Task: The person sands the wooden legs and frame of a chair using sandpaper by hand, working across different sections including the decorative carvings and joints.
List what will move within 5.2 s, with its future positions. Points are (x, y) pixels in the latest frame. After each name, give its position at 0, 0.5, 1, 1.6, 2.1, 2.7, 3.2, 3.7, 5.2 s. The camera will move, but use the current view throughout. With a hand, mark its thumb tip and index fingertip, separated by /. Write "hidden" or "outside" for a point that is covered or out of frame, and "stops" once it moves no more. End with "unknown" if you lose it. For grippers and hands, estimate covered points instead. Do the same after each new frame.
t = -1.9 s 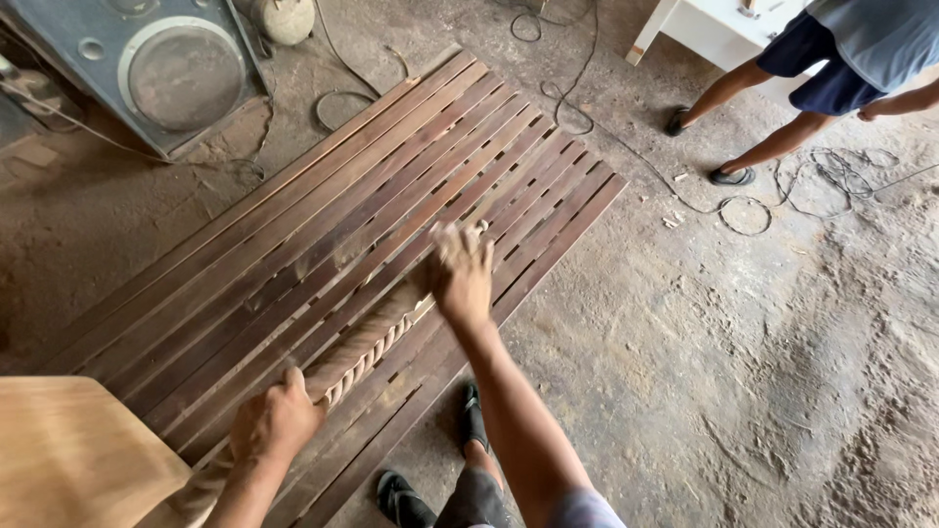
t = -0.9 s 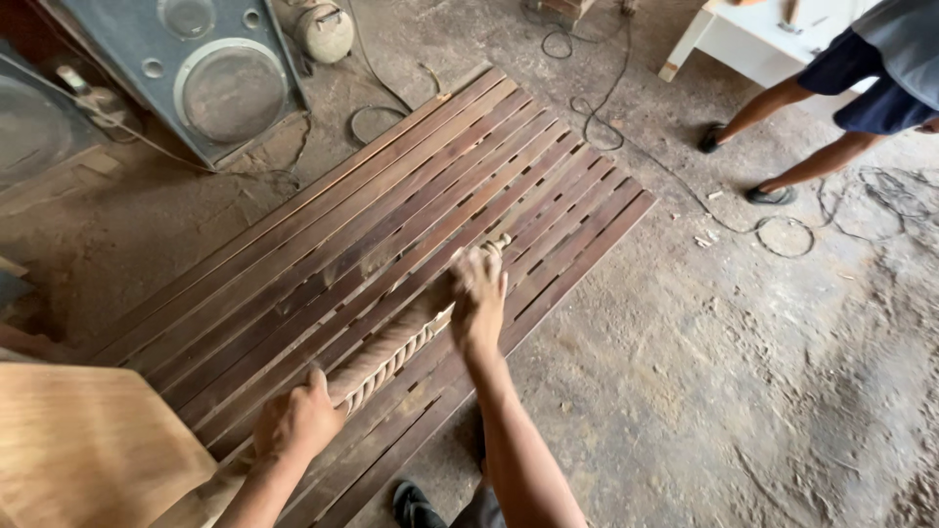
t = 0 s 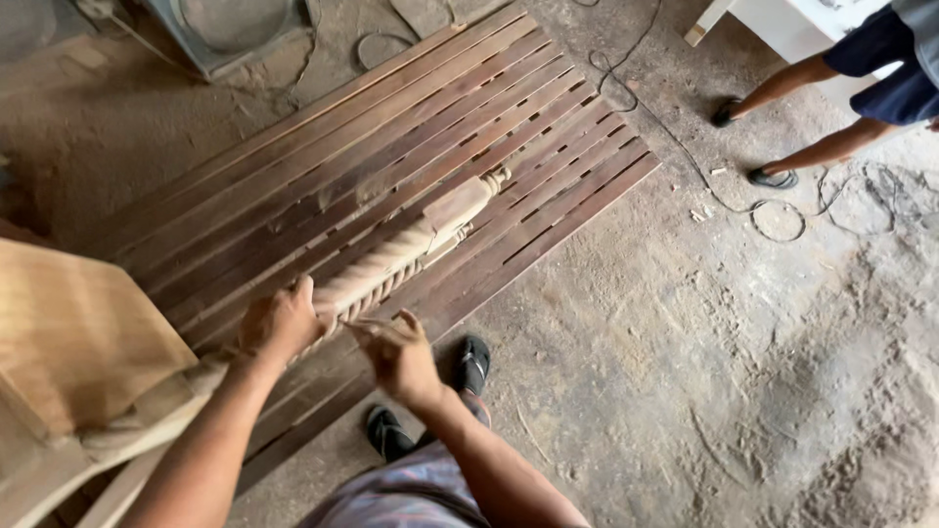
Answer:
carved wooden chair: (205, 374) (193, 394) (193, 394) (190, 397) (181, 400) (176, 394) (180, 400) (170, 394) (155, 394)
piece of sandpaper: (379, 329) (414, 333) (418, 256) (414, 203) (417, 221) (446, 223) (422, 208) (377, 217) (366, 213)
left hand: (319, 305)/(305, 284) (426, 346)/(418, 332) (395, 300)/(375, 274) (347, 291)/(311, 261) (370, 290)/(304, 271) (367, 288)/(301, 267) (363, 287)/(294, 265) (353, 289)/(288, 261) (353, 282)/(282, 268)
right hand: (372, 340)/(360, 326) (428, 319)/(420, 322) (419, 250)/(431, 254) (412, 221)/(427, 223) (410, 232)/(421, 231) (425, 232)/(439, 239) (394, 224)/(405, 223) (364, 232)/(379, 232) (354, 231)/(372, 236)

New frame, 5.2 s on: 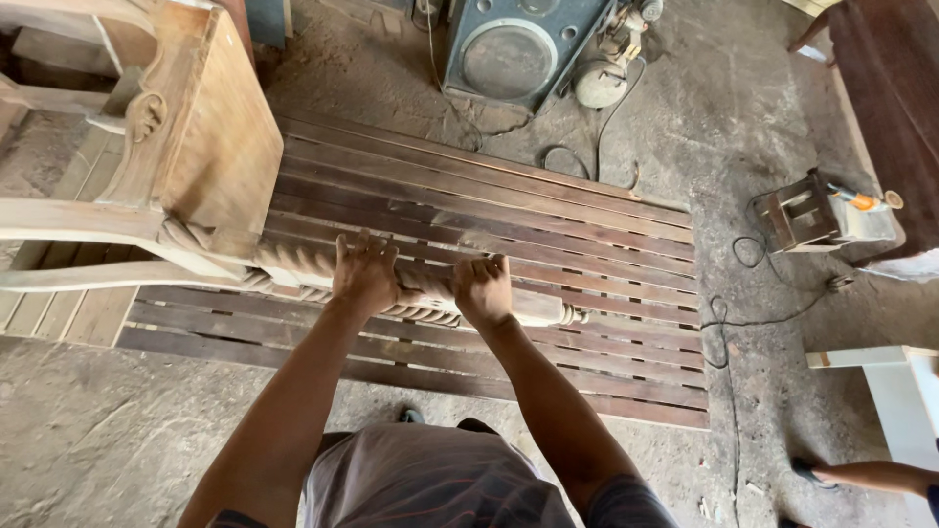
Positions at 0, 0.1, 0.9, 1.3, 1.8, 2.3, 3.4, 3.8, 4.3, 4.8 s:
carved wooden chair: (235, 246) (234, 245) (258, 263) (258, 263) (258, 263) (258, 263) (229, 251) (234, 261) (239, 267) (226, 256)
piece of sandpaper: (478, 265) (493, 293) (475, 366) (274, 362) (167, 316) (212, 292) (183, 225) (189, 242) (159, 251) (200, 232)
left hand: (425, 301)/(391, 248) (419, 297)/(390, 245) (286, 346)/(292, 299) (170, 358)/(188, 323) (182, 336)/(196, 326) (168, 296)/(189, 271) (106, 229)/(90, 150) (117, 251)/(106, 159) (111, 242)/(104, 154) (97, 241)/(88, 147)
right hand: (459, 269)/(467, 283) (476, 297)/(474, 298) (463, 363)/(462, 358) (269, 365)/(276, 353) (152, 343)/(161, 297) (206, 301)/(213, 293) (172, 236)/(160, 225) (171, 236)/(171, 239) (142, 240)/(137, 221) (173, 232)/(173, 233)

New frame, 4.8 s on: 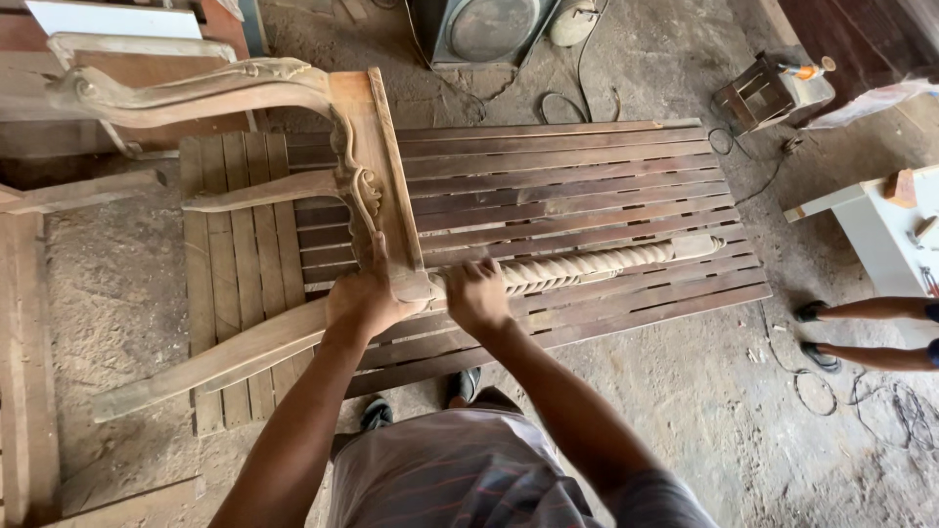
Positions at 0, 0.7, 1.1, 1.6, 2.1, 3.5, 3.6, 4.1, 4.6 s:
carved wooden chair: (436, 286) (442, 287) (448, 290) (437, 280) (443, 281) (426, 282) (429, 291) (413, 297) (412, 278)
piece of sandpaper: (472, 270) (492, 272) (489, 290) (471, 253) (522, 275) (547, 256) (545, 273) (567, 287) (567, 254)
left hand: (428, 305)/(375, 230) (427, 310)/(377, 228) (426, 312)/(377, 230) (430, 317)/(379, 236) (432, 302)/(375, 227) (421, 312)/(365, 242) (426, 312)/(376, 237) (508, 250)/(485, 228) (507, 230)/(479, 210)
right hand: (449, 278)/(446, 279) (479, 279)/(471, 272) (481, 299)/(479, 299) (454, 259)/(456, 262) (516, 276)/(525, 276) (539, 261)/(529, 245) (534, 274)/(530, 258) (559, 300)/(549, 282) (565, 267)/(555, 251)

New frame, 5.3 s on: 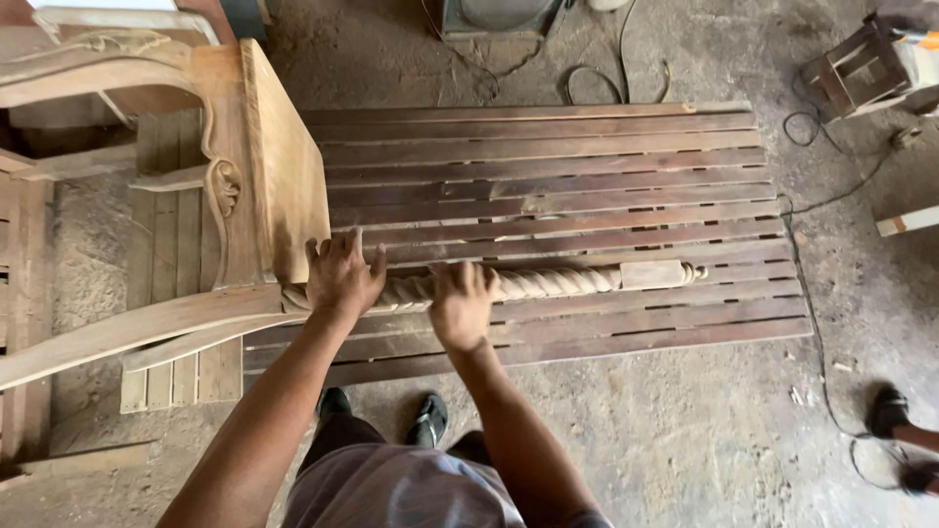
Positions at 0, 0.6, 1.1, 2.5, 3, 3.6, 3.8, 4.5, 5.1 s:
piece of sandpaper: (456, 273) (510, 319) (539, 326) (525, 264) (538, 269) (586, 310) (554, 274) (591, 264) (629, 288)
left hand: (379, 249)/(354, 229) (381, 252)/(357, 233) (380, 252)/(357, 234) (382, 247)/(361, 231) (384, 253)/(362, 238) (386, 252)/(365, 236) (384, 254)/(364, 241) stops
right hand: (455, 274)/(446, 259) (506, 318)/(496, 296) (524, 322)/(520, 312) (521, 272)/(518, 261) (528, 274)/(521, 271) (565, 309)/(563, 299) (542, 276)/(540, 270) (577, 268)/(566, 267) (611, 287)/(600, 287)

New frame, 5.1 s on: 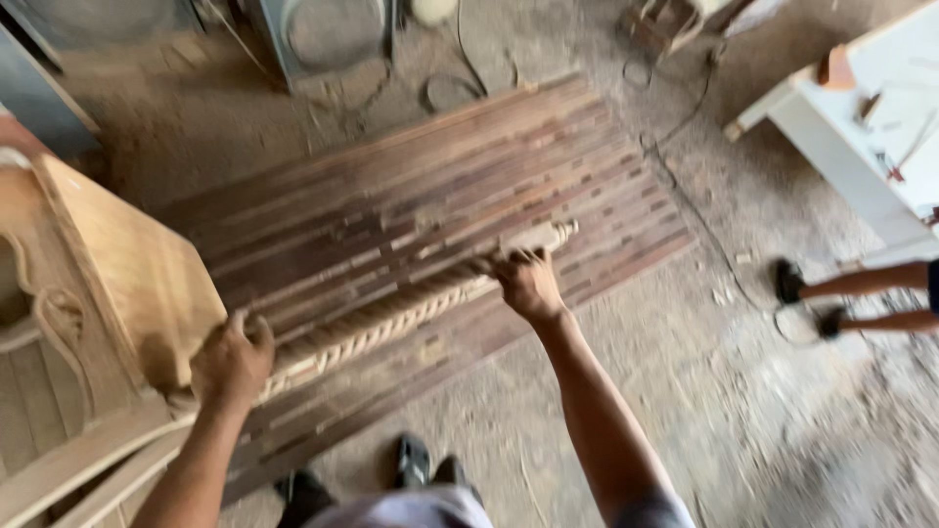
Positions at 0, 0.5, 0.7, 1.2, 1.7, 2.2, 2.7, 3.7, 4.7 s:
piece of sandpaper: (514, 261) (487, 252) (512, 256) (562, 329) (543, 487) outside outside outside outside
left hand: (259, 318)/(246, 312) (268, 318)/(247, 316) (264, 312)/(242, 305) (274, 316)/(253, 315) (285, 344)/(263, 321) outside outside outside outside
right hand: (498, 266)/(489, 270) (471, 251)/(477, 256) (493, 260)/(495, 263) (554, 321)/(557, 333) (527, 498)/(553, 476) outside outside outside (181, 387)/(208, 372)

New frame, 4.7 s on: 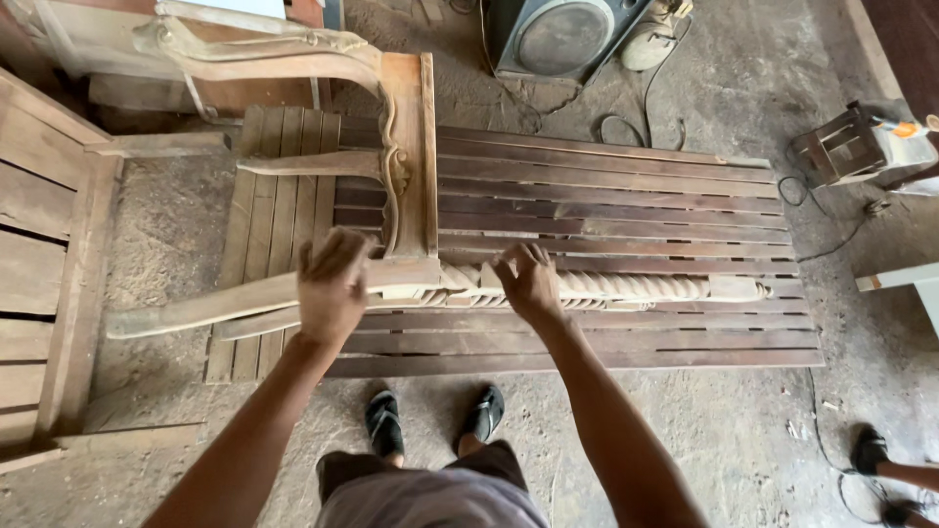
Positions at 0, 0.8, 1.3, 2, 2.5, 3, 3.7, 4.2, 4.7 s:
carved wooden chair: (462, 276) (458, 267) (458, 283) (460, 268) (462, 260) (460, 261) (451, 264) (448, 256) (446, 241)
piece of sandpaper: (343, 249) (407, 238) (381, 258) (405, 249) (423, 253) (410, 214) (410, 109) (405, 135) (384, 261)
left hand: (373, 255)/(382, 246) (408, 273)/(419, 251) (409, 270)/(411, 244) (394, 246)/(395, 238) (428, 262)/(428, 250) (413, 209)/(409, 210) (419, 113)/(417, 117) (413, 129)/(412, 127) (399, 258)/(389, 267)
right hand: (496, 261)/(507, 260) (481, 248)/(500, 256) (483, 256)/(501, 269) (478, 252)/(498, 269) (481, 244)/(499, 259) (483, 243)/(495, 254) (475, 248)/(494, 260) (473, 241)/(495, 252) (427, 279)/(438, 237)

